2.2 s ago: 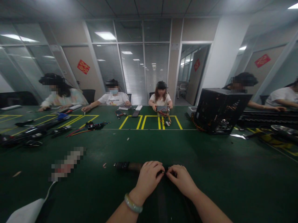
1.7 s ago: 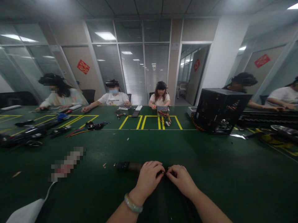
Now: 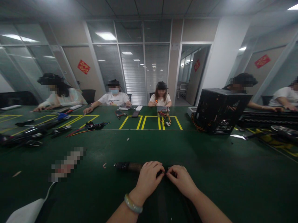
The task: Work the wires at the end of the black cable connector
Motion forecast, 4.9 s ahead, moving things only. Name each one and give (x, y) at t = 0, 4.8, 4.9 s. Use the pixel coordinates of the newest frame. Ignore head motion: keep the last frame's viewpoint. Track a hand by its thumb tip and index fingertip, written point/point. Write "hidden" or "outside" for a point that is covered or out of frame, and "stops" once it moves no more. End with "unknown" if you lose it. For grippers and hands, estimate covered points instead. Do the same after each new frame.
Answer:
black tubular cable connector with wires: (138, 167) hidden (198, 161)
left hand: (162, 173)/(164, 172) (170, 183)/(169, 164) (169, 180)/(170, 163)

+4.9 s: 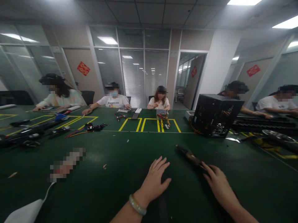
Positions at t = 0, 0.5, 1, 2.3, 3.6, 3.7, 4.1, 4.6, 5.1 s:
black tubular cable connector with wires: (197, 162) (131, 175) (133, 173) (133, 172) (136, 174) stops
left hand: (169, 180)/(170, 163) (158, 165)/(161, 158) (154, 163)/(157, 158) (158, 170)/(158, 162) (163, 176)/(164, 174) (163, 176)/(164, 174) (162, 175)/(165, 174) stops
right hand: (207, 176)/(204, 164) (149, 178)/(142, 167) (164, 167)/(164, 163) (175, 164)/(175, 166) (171, 173)/(171, 176) (171, 173)/(170, 176) (171, 177)/(170, 178) (170, 176)/(168, 177) (168, 177)/(167, 177)

